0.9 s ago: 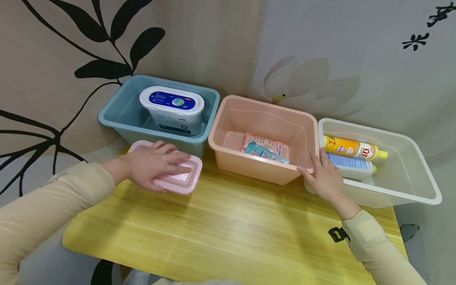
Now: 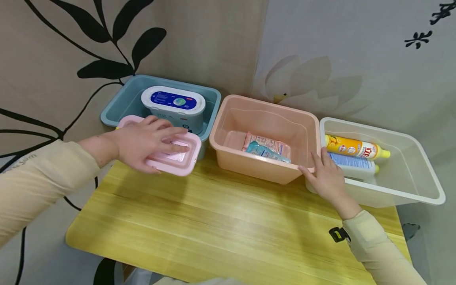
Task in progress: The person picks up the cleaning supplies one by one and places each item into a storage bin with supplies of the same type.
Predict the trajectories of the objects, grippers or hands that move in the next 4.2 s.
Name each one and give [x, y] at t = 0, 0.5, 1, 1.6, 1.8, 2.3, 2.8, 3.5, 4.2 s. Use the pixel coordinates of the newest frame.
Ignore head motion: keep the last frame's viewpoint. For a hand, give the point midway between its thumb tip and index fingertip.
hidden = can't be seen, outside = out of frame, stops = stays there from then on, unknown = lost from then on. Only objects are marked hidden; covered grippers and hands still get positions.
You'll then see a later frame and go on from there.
pink lidded plastic box: [159, 146] [156, 124] [158, 112] [164, 104] [165, 107] [169, 111] [172, 114] [174, 118] [178, 127]
left hand: [172, 160] [170, 140] [173, 127] [179, 117] [180, 118] [182, 121] [186, 121] [187, 123] [185, 125]

